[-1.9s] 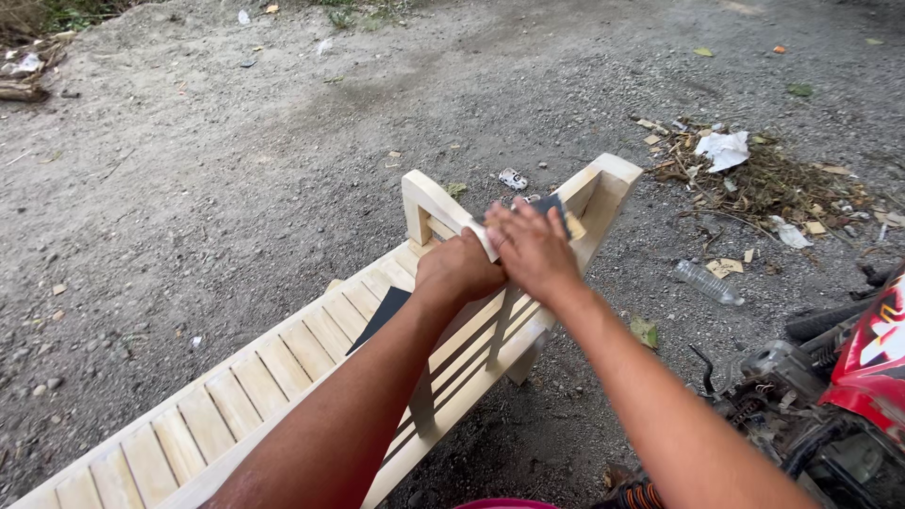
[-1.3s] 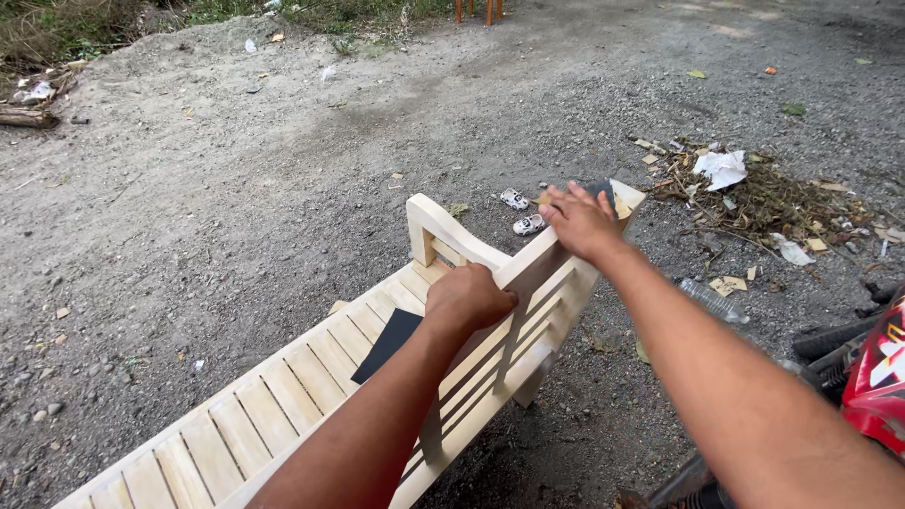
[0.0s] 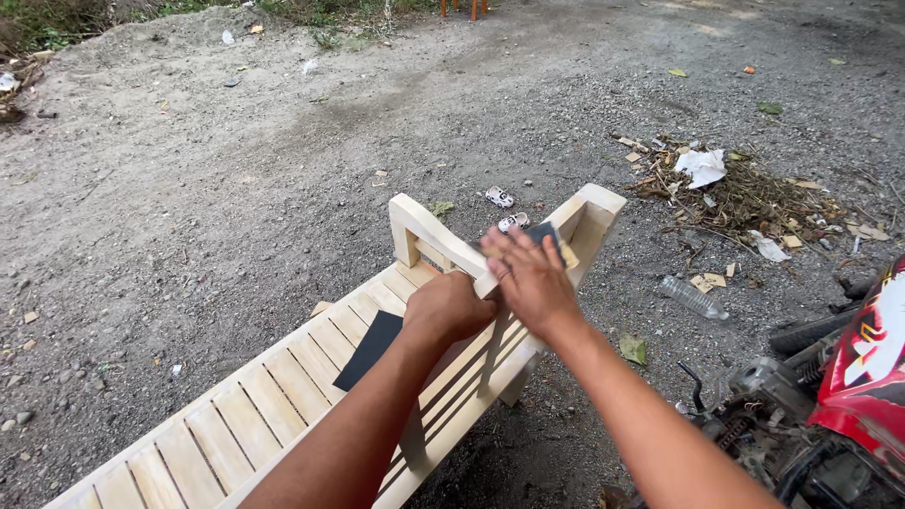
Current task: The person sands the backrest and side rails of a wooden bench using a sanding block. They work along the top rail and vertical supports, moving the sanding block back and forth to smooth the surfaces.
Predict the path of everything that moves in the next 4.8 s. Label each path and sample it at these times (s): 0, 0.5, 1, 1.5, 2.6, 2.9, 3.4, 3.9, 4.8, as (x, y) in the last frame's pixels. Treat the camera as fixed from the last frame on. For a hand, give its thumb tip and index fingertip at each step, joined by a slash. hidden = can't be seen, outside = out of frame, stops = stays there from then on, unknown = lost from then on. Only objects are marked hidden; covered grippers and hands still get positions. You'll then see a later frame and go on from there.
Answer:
folded dark gray sandpaper with tan backing: (540, 242) (615, 214) (610, 200) (638, 207) (623, 201) (593, 198) (545, 193) (598, 188) (584, 191)
left hand: (493, 304)/(465, 310) (494, 310)/(469, 315) (496, 318)/(473, 318) (496, 318)/(469, 322) (490, 307)/(468, 304) (525, 295)/(487, 303) (537, 273)/(491, 278) (532, 264)/(476, 265) (538, 258)/(484, 255)
right hand: (494, 262)/(488, 246) (564, 214)/(574, 193) (575, 186)/(591, 172) (585, 197)/(598, 179) (570, 197)/(583, 180) (551, 197)/(548, 181) (542, 197)/(527, 193) (592, 216)/(572, 198) (561, 210)/(544, 194)

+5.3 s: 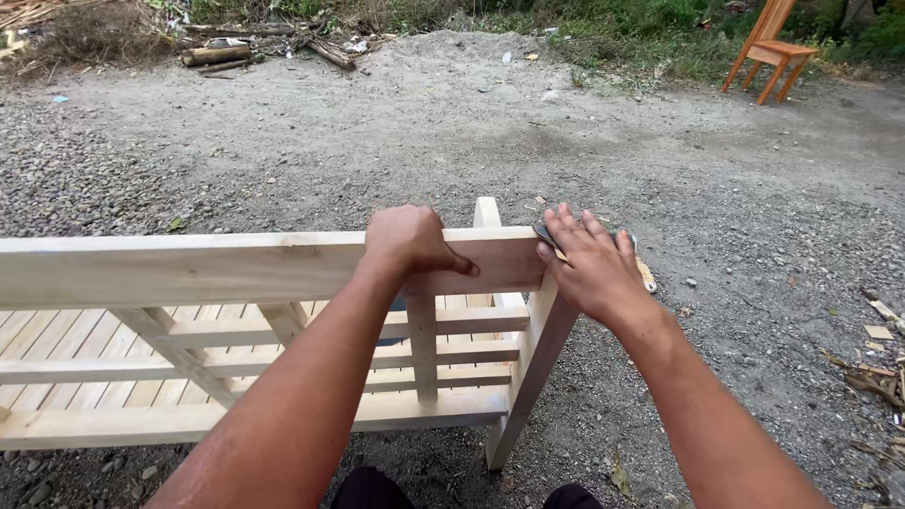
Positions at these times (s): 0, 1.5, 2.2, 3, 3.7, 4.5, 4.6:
folded dark gray sandpaper with tan backing: (591, 246) (560, 215) (481, 224) (430, 235) (414, 221) (469, 225) (475, 224)
left hand: (476, 278)/(423, 253) (480, 277)/(436, 247) (419, 163)/(424, 138) (304, 211)/(293, 238) (296, 207)/(283, 228) (305, 205)/(278, 224) (306, 205)/(277, 224)
right hand: (542, 249)/(549, 211) (524, 211)/(534, 196) (432, 234)/(441, 200) (373, 246)/(390, 210) (370, 231)/(388, 203) (428, 235)/(442, 203) (441, 239)/(449, 209)

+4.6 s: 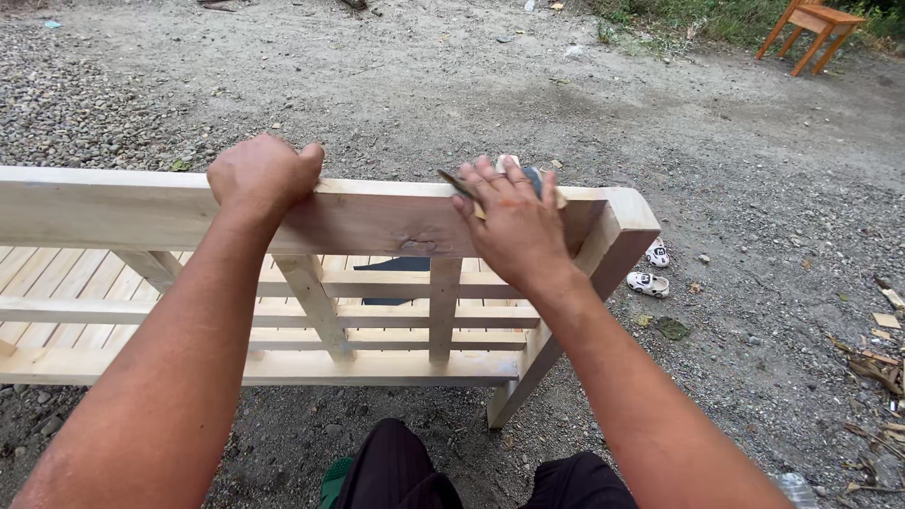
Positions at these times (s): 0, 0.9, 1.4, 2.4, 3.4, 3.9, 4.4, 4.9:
folded dark gray sandpaper with tan backing: (502, 187) (539, 192) (513, 199) (475, 190) (577, 186) (531, 180) (608, 202) (615, 221)
left hand: (313, 153)/(281, 172) (312, 147)/(288, 174) (310, 152)/(276, 176) (303, 148)/(285, 174) (305, 148)/(277, 175) (303, 147)/(281, 173) (405, 169)/(385, 180) (518, 176)/(479, 182)
right hand: (463, 201)/(473, 168) (490, 203)/(494, 170) (462, 197)/(484, 165) (431, 203)/(442, 164) (546, 187)/(557, 165) (500, 184)/(509, 164) (584, 207)/(609, 184) (601, 225)/(623, 196)

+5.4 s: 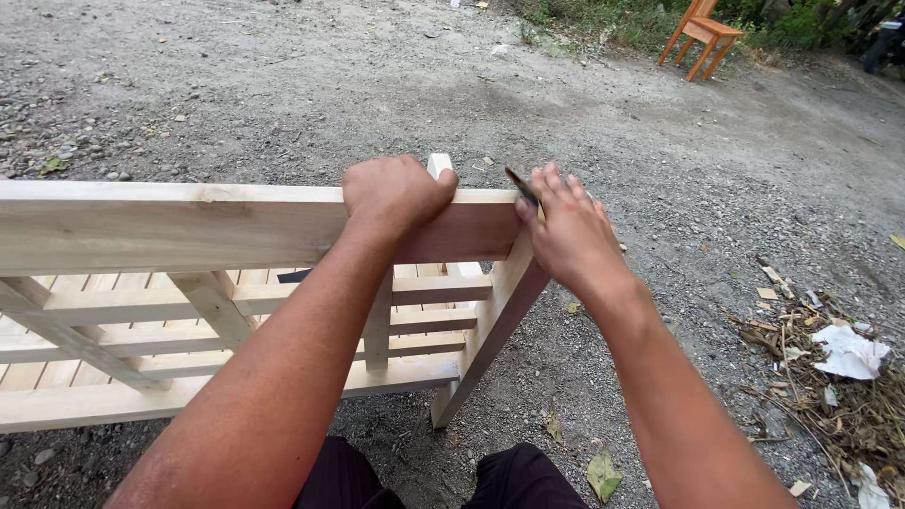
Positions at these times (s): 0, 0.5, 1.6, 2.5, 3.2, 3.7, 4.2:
folded dark gray sandpaper with tan backing: (534, 195) (527, 180) (549, 210) (555, 216) (555, 194) (543, 186) (533, 212)
left hand: (449, 175)/(408, 192) (450, 171)/(412, 190) (449, 176)/(415, 188) (448, 180)/(412, 198) (447, 170)/(414, 189) (442, 161)/(414, 179) (438, 159)/(414, 177)
right hand: (518, 200)/(534, 166) (507, 185)/(526, 156) (508, 229)/(520, 187) (513, 239)/(524, 200) (524, 211)/(530, 171) (504, 199)/(513, 164) (490, 228)/(507, 183)

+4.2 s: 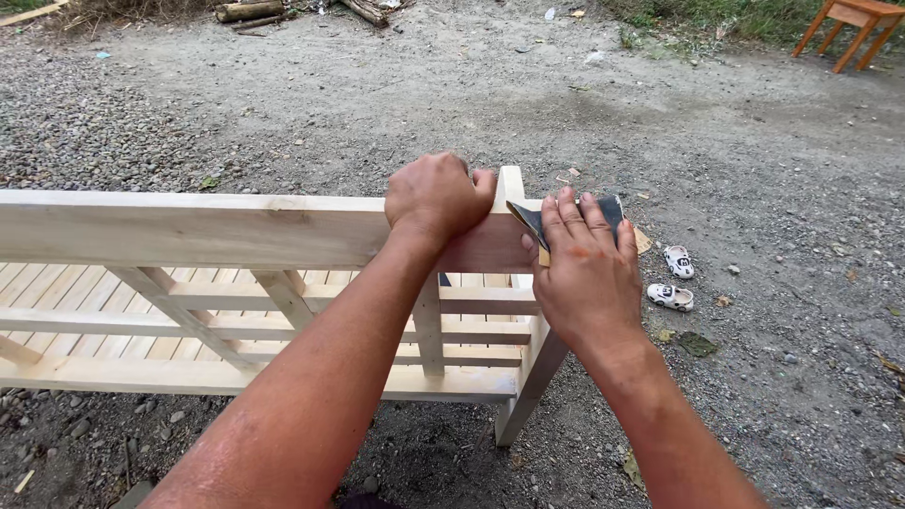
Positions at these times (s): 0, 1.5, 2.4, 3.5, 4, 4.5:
folded dark gray sandpaper with tan backing: (573, 221) (585, 215) (362, 211) (468, 181) (353, 214) (503, 217)
left hand: (481, 170)/(460, 186) (474, 173)/(448, 193) (322, 155)/(319, 170) (303, 175)/(280, 196) stops
right hand: (526, 236)/(548, 192) (550, 240)/(560, 197) (367, 242)/(344, 178) (447, 202)/(480, 216) (354, 247)/(334, 183) (471, 229)/(488, 188)

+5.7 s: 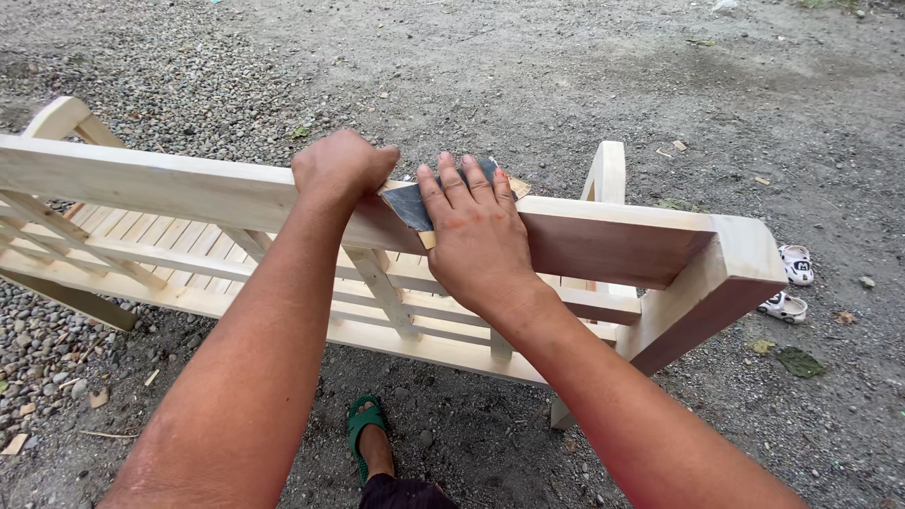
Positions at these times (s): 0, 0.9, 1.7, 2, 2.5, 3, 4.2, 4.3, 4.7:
folded dark gray sandpaper with tan backing: (445, 197) (511, 194) (516, 195) (675, 218) (523, 200) (701, 228) (550, 212) (493, 196) (566, 180)
right hand: (433, 225)/(424, 166) (476, 217)/(493, 168) (480, 215)/(504, 167) (611, 229)/(643, 186) (477, 221)/(510, 170) (638, 239)/(673, 196) (511, 220)/(542, 196) (478, 208)/(511, 207) (542, 200)/(573, 214)

